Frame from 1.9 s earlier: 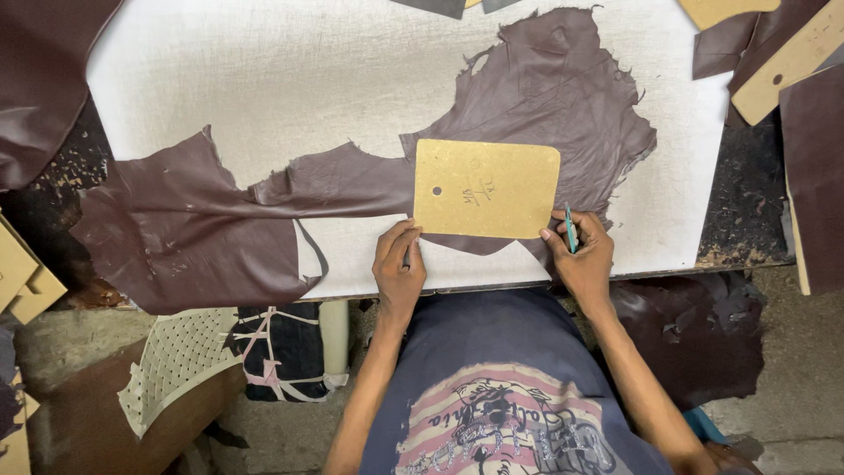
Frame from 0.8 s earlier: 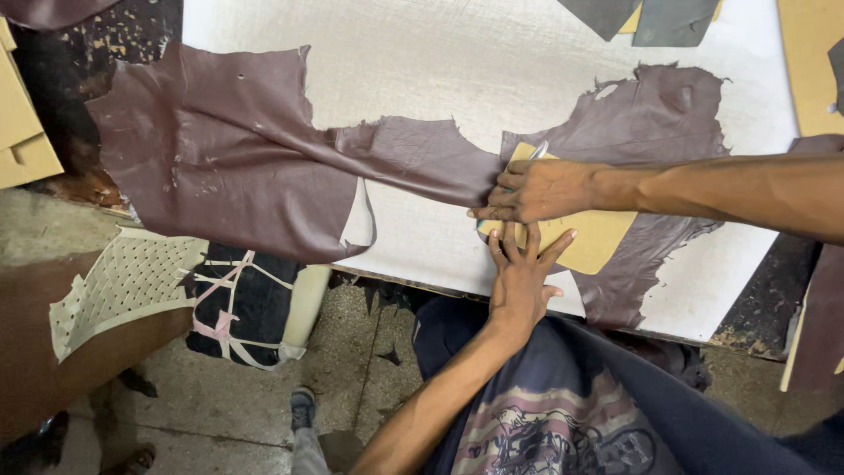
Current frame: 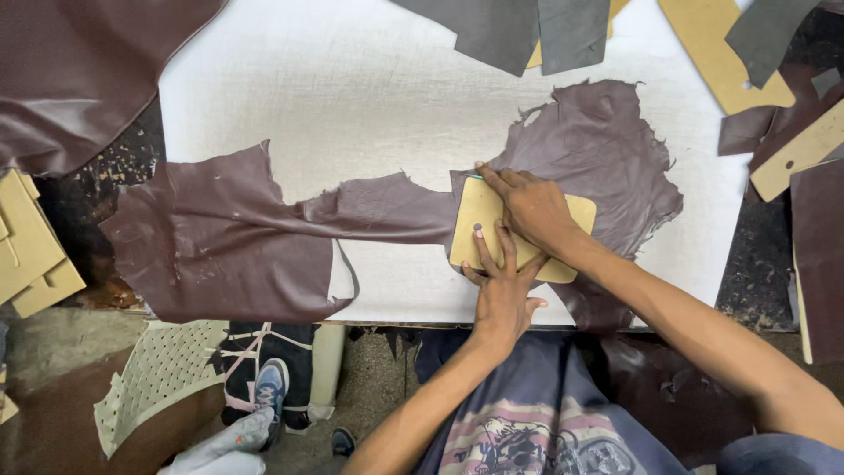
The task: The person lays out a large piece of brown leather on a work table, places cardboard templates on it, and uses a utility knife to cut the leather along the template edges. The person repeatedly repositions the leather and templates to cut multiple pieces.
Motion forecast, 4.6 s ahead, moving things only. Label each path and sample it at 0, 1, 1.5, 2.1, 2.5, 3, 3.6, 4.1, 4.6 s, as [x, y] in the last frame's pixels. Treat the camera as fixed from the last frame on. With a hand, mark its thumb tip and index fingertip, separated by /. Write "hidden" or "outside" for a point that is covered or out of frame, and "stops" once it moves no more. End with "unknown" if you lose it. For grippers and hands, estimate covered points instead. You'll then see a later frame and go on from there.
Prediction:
wide rectangular cardboard template: [522, 230] [515, 234] [523, 235] [531, 235] [539, 241] [541, 244] [538, 237] [540, 236] [553, 241]
teal utility knife: [477, 177] [471, 175] [479, 176] [599, 205] [622, 216] [581, 299] [469, 271] [542, 280] [615, 289]
left hand: [543, 301]/[546, 245] [533, 299]/[544, 242] [539, 300]/[550, 242] [541, 298]/[559, 242] [555, 287]/[567, 238] [556, 279]/[584, 229] [500, 206]/[546, 195] [485, 219]/[545, 196] [496, 217]/[552, 197]
right hand: [503, 217]/[481, 163] [497, 213]/[476, 162] [508, 210]/[483, 160] [622, 236]/[601, 189] [649, 256]/[634, 205] [572, 321]/[602, 285] [499, 298]/[479, 258] [581, 309]/[559, 266] [618, 309]/[589, 274]

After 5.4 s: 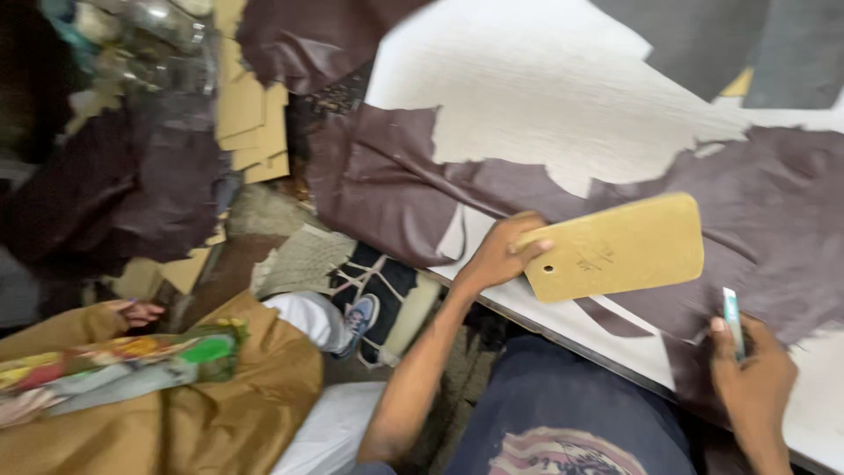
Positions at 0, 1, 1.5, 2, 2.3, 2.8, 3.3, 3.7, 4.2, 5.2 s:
wide rectangular cardboard template: [612, 247] [272, 144] [158, 358] [168, 302] hidden hidden hidden hidden hidden hidden
teal utility knife: [733, 323] hidden hidden hidden [828, 321] outside outside [769, 251] [611, 231] [804, 415]
large brown leather hide: [494, 189] [494, 189] [494, 189] [494, 189] [494, 189] [550, 193] [522, 191] [558, 213] [490, 192] [383, 165]
rectangular cut leather panel: hidden hidden hidden hidden [707, 290] outside outside hidden hidden hidden
left hand: [535, 244]/[532, 234] [282, 195]/[283, 189] [197, 352]/[202, 357] [276, 285]/[265, 284] [439, 239]/[441, 229] [624, 277]/[617, 235] [613, 267]/[593, 233] [598, 193]/[589, 169] [541, 164]/[534, 166] [707, 231]/[685, 231]
right hand: [716, 326]/[729, 320] [703, 294]/[722, 314] unknown

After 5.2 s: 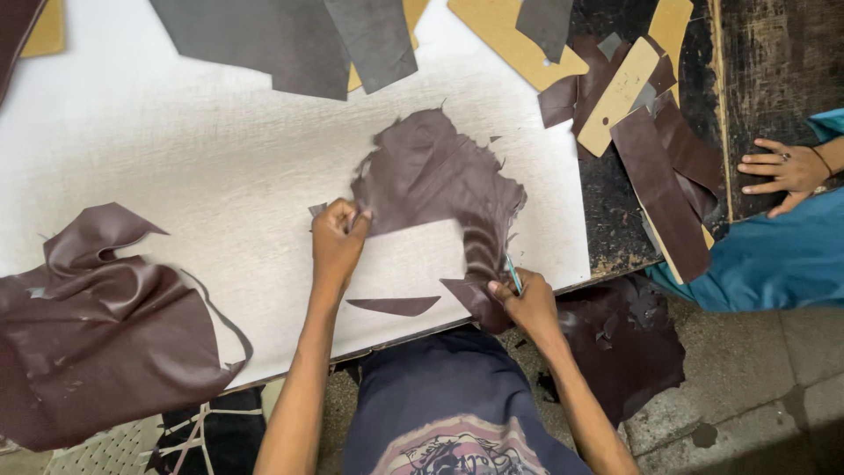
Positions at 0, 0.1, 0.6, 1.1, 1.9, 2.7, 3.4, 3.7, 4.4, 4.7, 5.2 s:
teal utility knife: [514, 276] [535, 292] [460, 200] [467, 205] [678, 195] [670, 195] hidden hidden [461, 249] [461, 244] [465, 230]
ragged brown leather remnant: [435, 178] [435, 200] [425, 214] [419, 215] [472, 212] [465, 225] [421, 226] [395, 207] stops
narrow cardboard template: [618, 96] [618, 96] [618, 96] [618, 96] [618, 96] [618, 96] hidden hidden [385, 252] [386, 247] [397, 243]
long leather strip on cardboard: [659, 195] [659, 195] [659, 195] [659, 195] [688, 189] [668, 198] [657, 183] stops
left hand: [369, 218]/[354, 232] [366, 241]/[352, 245] [369, 221]/[365, 229] [345, 229]/[350, 224] [436, 184]/[425, 146] [429, 240]/[406, 207] [360, 289]/[339, 257] [344, 288]/[323, 266] [329, 290]/[315, 271] [331, 289]/[321, 272] [403, 304]/[376, 264]
right hand: [496, 289]/[514, 295] [505, 301]/[522, 307] [470, 201]/[456, 171] [479, 200]/[461, 167] [668, 199]/[710, 165] [651, 208]/[686, 182] unknown

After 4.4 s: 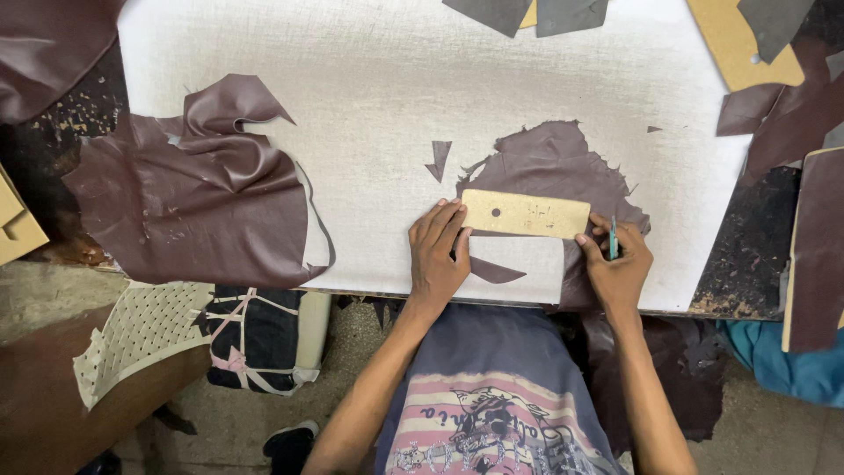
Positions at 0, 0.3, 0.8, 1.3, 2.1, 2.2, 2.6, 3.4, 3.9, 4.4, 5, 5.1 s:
teal utility knife: [613, 240] [614, 236] [623, 224] [633, 212] [482, 182] [496, 191] [645, 231] [521, 251] [492, 239] [464, 228] [637, 245] [640, 252]
narrow cardboard template: [525, 215] [526, 210] [535, 210] [540, 215] [541, 210] [534, 213] [539, 218] [532, 219] [533, 215] [526, 221] [540, 210] [538, 213]
left hand: [468, 231]/[463, 209] [468, 231]/[467, 211] [529, 271]/[515, 224] [541, 269]/[545, 213] [548, 261]/[520, 228] [548, 262]/[528, 222] [553, 261]/[566, 206] [513, 195]/[571, 207] [530, 201]/[557, 195] [536, 200]/[563, 201] [554, 203]/[578, 199] [548, 216]/[585, 197]
right hand: [581, 235]/[594, 218] [585, 227]/[593, 221] [509, 214]/[483, 172] [646, 234]/[623, 189] [514, 214]/[493, 175] [542, 217]/[515, 178] [653, 260]/[652, 219] [525, 273]/[541, 240] [452, 242]/[479, 202] [495, 261]/[478, 216] [662, 269]/[635, 225] [669, 283]/[652, 239]

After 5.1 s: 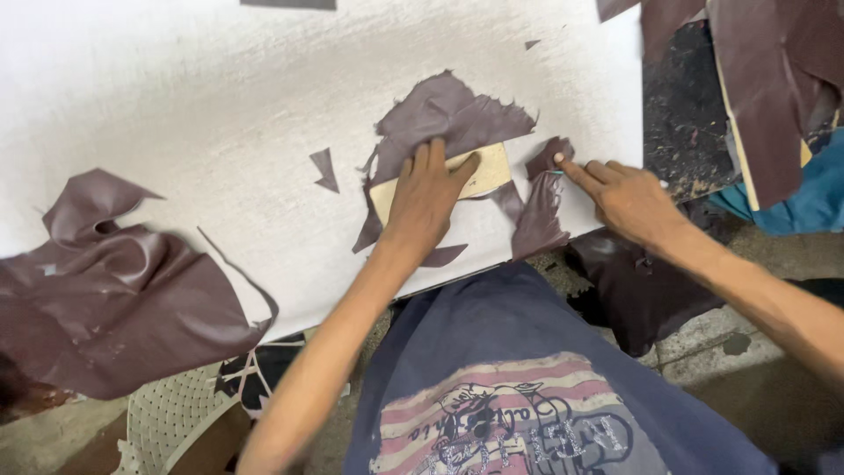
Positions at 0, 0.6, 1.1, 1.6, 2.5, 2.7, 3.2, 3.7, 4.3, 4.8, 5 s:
teal utility knife: [559, 173] [587, 177] [611, 180] [562, 157] [465, 179] [481, 142] [552, 230] [486, 157] [457, 165] [492, 156] [526, 139]
ragged brown leather remnant: [451, 121] [451, 121] [498, 139] [436, 218] [437, 298] [354, 378] hidden hidden hidden hidden hidden
narrow cardboard template: [442, 182] [598, 196] outside stops
long brown leather scrap: hidden [605, 181] [605, 181] [580, 200] [486, 207] [428, 222] [460, 253] [393, 232] [379, 237] [382, 226] [378, 226]
left hand: [446, 189]/[473, 153] [662, 201]/[654, 157] [488, 106]/[461, 81] [435, 248]/[425, 243] [417, 324]/[418, 314] [374, 393]/[359, 376] [422, 283]/[418, 261] [326, 254]/[314, 251] [313, 255]/[311, 257] [475, 253]/[447, 198] [434, 242]/[410, 195]
right hand: [599, 192]/[565, 156] [618, 202]/[612, 179] [617, 194]/[603, 170] [547, 183]/[551, 179] [459, 193]/[437, 171] [458, 170]/[447, 140] [523, 250]/[529, 243] [462, 167]/[472, 165] [465, 170]/[463, 170] [472, 155]/[486, 159] [511, 136]/[514, 135]

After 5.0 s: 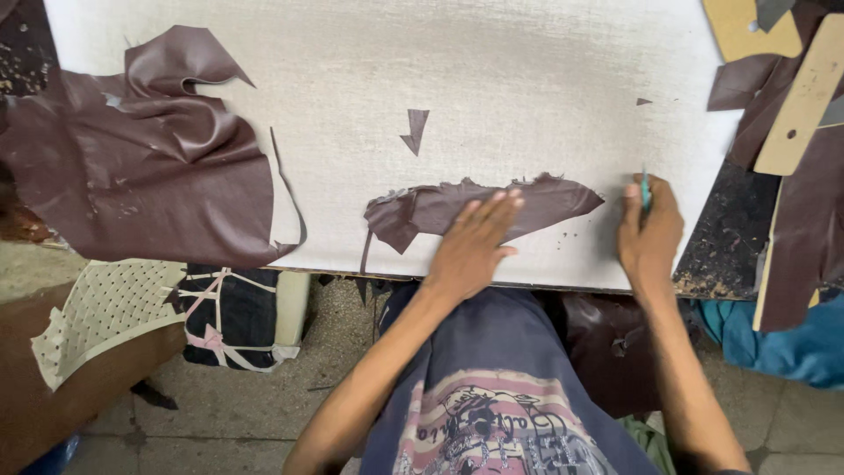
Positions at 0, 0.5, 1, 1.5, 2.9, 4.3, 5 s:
teal utility knife: [645, 193] [511, 199] [537, 239] [511, 196] [760, 266] [605, 223] [598, 253]
large brown leather hide: [145, 161] [145, 161] [145, 161] [203, 178] [470, 170] [517, 99] [524, 125]
long brown leather scrap: [481, 210] [482, 214] [452, 232] hidden hidden hidden hidden
left hand: [522, 247]/[520, 196] [448, 209]/[441, 186] [392, 267]/[378, 276] [195, 175]/[152, 139] [370, 144]/[338, 123] [410, 192]/[408, 174] [517, 194]/[502, 147]
right hand: [634, 184]/[633, 185] [522, 220]/[518, 185] [554, 272]/[542, 227] [545, 228]/[526, 193] [718, 248]/[720, 249] [577, 228]/[591, 236] [571, 256]/[576, 253]

